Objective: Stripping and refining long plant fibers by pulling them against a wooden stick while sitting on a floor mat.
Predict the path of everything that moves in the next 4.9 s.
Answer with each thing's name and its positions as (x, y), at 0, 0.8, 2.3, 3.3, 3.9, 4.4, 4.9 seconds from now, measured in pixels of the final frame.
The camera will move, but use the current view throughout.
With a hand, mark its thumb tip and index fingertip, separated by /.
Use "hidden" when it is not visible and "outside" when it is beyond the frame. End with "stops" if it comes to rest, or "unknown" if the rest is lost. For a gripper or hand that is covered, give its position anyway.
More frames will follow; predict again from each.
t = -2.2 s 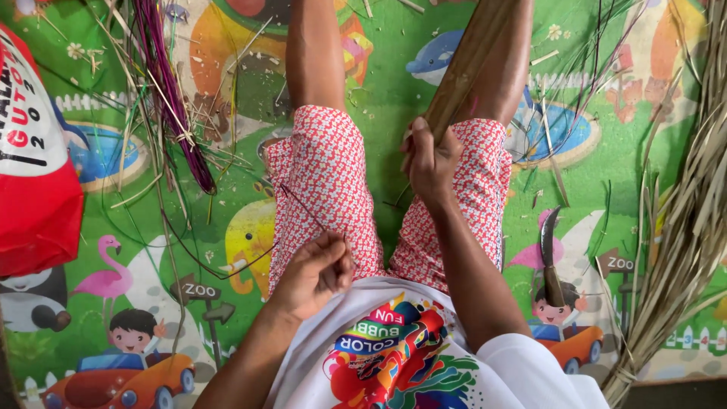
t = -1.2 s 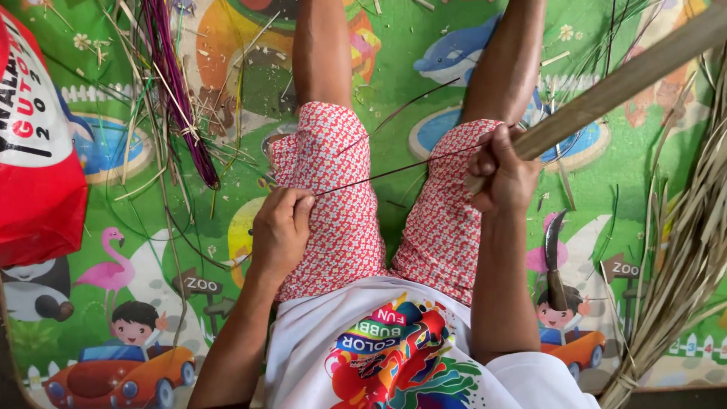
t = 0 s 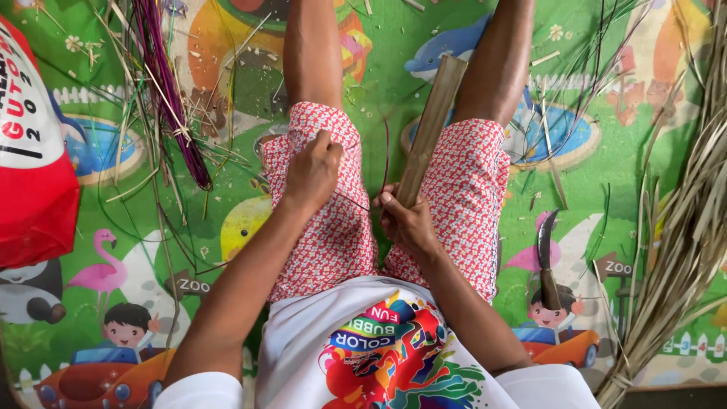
flat wooden stick: (429, 134) (400, 164) (432, 83) (653, 133) (550, 80) (619, 106) (331, 138)
thin purple fiber strand: (357, 204) (364, 197) (371, 181) (426, 169) (391, 174) (279, 171) (336, 208)
left hand: (338, 151)/(334, 146) (365, 147)/(369, 149) (355, 188)/(363, 181) (288, 207)/(284, 204) (362, 184)/(362, 186) (259, 190)/(259, 191) (346, 208)/(340, 215)
right hand: (386, 196)/(387, 192) (370, 224)/(369, 222) (381, 165)/(390, 158) (600, 119)/(595, 131) (441, 149)/(448, 157) (527, 123)/(530, 124) (335, 193)/(347, 203)

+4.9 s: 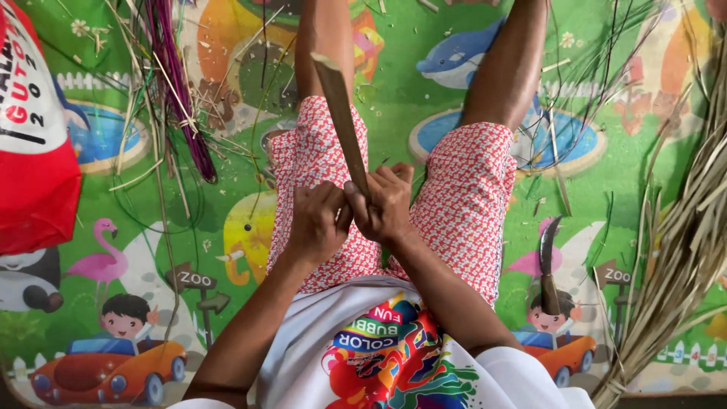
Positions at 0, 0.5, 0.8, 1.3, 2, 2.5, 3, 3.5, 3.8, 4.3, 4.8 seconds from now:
flat wooden stick: (343, 131) (406, 72) (449, 62) (365, 97) (486, 37) (344, 126) (405, 79) (333, 120) (342, 123) (430, 68) (384, 155)
thin purple fiber strand: (344, 202) (381, 185) (367, 190) (350, 177) (366, 181) (341, 195) (339, 193) (289, 208) (291, 207) (373, 201) (359, 212)
left hand: (354, 203)/(348, 210) (349, 226)/(344, 239) (297, 235)/(296, 247) (357, 195)/(360, 195) (285, 230)/(286, 237) (344, 212)/(340, 219) (268, 236)/(268, 239) (344, 207)/(348, 206) (352, 210)/(354, 212) (329, 238)/(327, 242) (354, 205)/(356, 213)
right hand: (345, 186)/(356, 198) (394, 139)/(407, 155) (425, 120)/(436, 139) (359, 160)/(371, 172) (453, 107)/(465, 126) (345, 186)/(362, 196) (399, 141)/(407, 152) (343, 174)/(356, 182) (350, 173)/(365, 180) (417, 125)/(431, 143) (355, 197)/(362, 208)

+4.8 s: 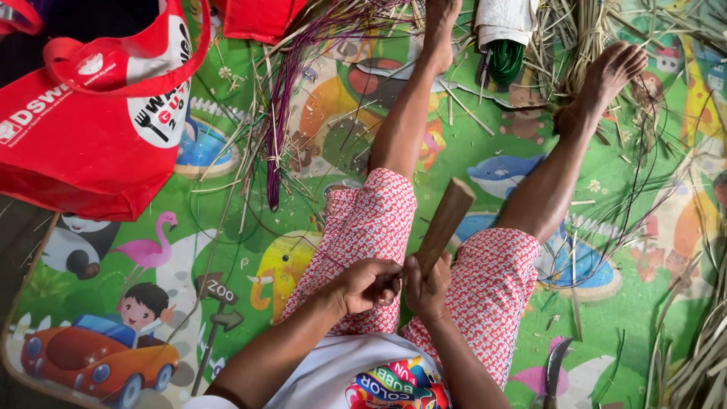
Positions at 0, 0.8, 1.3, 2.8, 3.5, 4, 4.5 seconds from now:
flat wooden stick: (441, 229) (554, 182) (420, 198) (480, 214) (447, 219) (458, 276) (410, 316)
thin purple fiber strand: (402, 273) (418, 270) (402, 264) (414, 243) (405, 251) (385, 249) (371, 237)
left hand: (396, 267)/(396, 274) (362, 291)/(363, 295) (399, 278)/(398, 278) (407, 259)/(405, 252) (411, 267)/(413, 262) (369, 208)/(370, 209) (362, 200)/(362, 200)
right hand: (407, 257)/(408, 269) (513, 219)/(515, 236) (403, 244)/(413, 262) (415, 254)/(415, 252) (414, 268)/(416, 276) (425, 324)/(423, 323) (408, 348)/(407, 350)

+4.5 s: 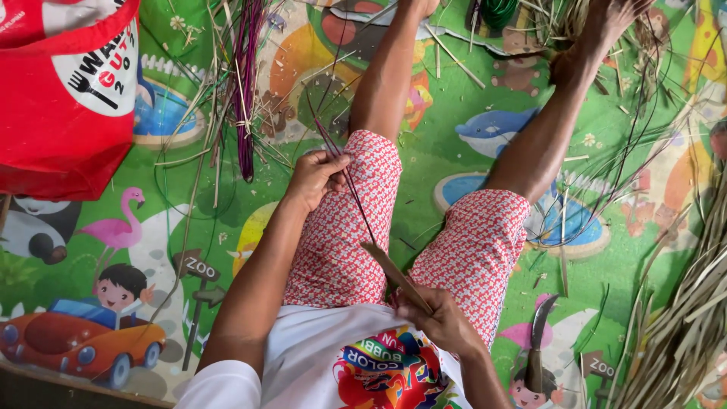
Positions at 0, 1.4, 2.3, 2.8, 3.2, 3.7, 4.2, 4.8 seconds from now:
flat wooden stick: (400, 282) (426, 272) (420, 234) (679, 198) (607, 220) (615, 211) (492, 190) (370, 144)
thin purple fiber strand: (357, 202) (354, 205) (377, 234) (623, 166) (586, 209) hidden hidden hidden
tied bundle of purple fibers: (245, 77) (245, 77) (245, 77) (245, 77) (245, 77) (245, 77) (232, 86) (260, 94)
left hand: (346, 161)/(346, 161) (314, 144)/(313, 145) (221, 136)/(216, 143) (188, 160)/(192, 162) (205, 162)/(208, 164) (212, 168)/(209, 169) (242, 170)/(233, 167) (280, 164)/(276, 171)
right hand: (398, 314)/(397, 315) (419, 306)/(421, 309) (447, 280)/(450, 281) (629, 185)/(627, 190) (562, 229)/(564, 231) (565, 228)/(570, 228) (465, 226)/(449, 228) (342, 214)/(343, 205)

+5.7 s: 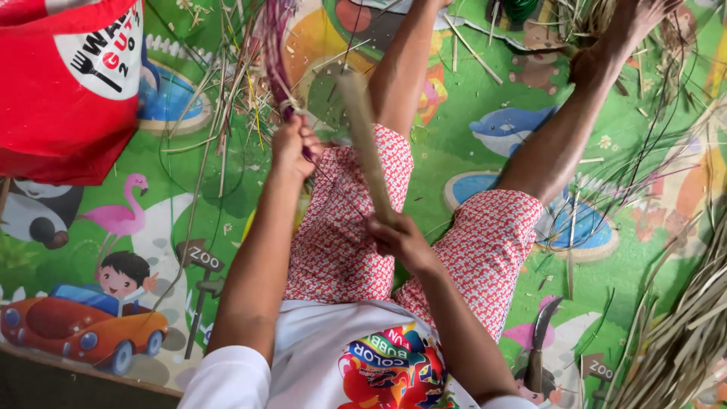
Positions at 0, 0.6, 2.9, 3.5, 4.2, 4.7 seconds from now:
flat wooden stick: (368, 152) (698, 347) (595, 101) (363, 150) (466, 108) (374, 139)
tied bundle of purple fibers: (277, 66) (210, 47) (255, 70) stops
thin purple fiber strand: hidden (546, 266) (436, 204) (384, 219) (422, 218) (447, 139)
left hand: (288, 114)/(301, 119) (216, 97)/(225, 98) (385, 203)/(378, 211) (388, 224)/(378, 232) (381, 254)/(369, 266) (383, 239)/(380, 242)
right hand: (373, 222)/(377, 229) (692, 332)/(683, 322) (506, 191)/(484, 189) (383, 203)/(391, 213) (451, 167)/(453, 177) (380, 207)/(386, 217)

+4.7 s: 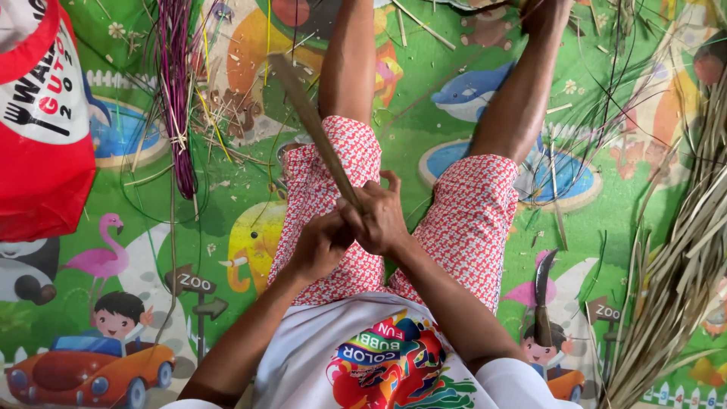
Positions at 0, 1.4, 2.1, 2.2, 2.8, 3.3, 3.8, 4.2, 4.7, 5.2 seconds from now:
flat wooden stick: (318, 136) (301, 137) (372, 81) (397, 78) (356, 94) (374, 92) (458, 74) (317, 133) (430, 78) (321, 157)
thin purple fiber strand: (392, 120) (424, 102) (359, 236) (356, 240) (427, 168) (318, 208) (378, 217) (338, 221) (385, 212) (393, 177)
left hand: (352, 233)/(350, 237) (345, 243)/(336, 251) (333, 300)/(319, 308) (322, 303)/(308, 313) (345, 212)/(351, 210) (356, 230)/(355, 239) (313, 264)/(311, 273) (336, 234)/(341, 234) (325, 283)/(325, 288) (327, 233)/(332, 236)
right hand: (338, 204)/(349, 212) (327, 215)/(338, 222) (371, 147)/(375, 167) (386, 141)/(389, 160) (355, 169)/(369, 183) (379, 159)/(385, 166) (440, 130)/(443, 145) (335, 204)/(350, 214) (426, 141)/(428, 155) (340, 221)/(341, 221)

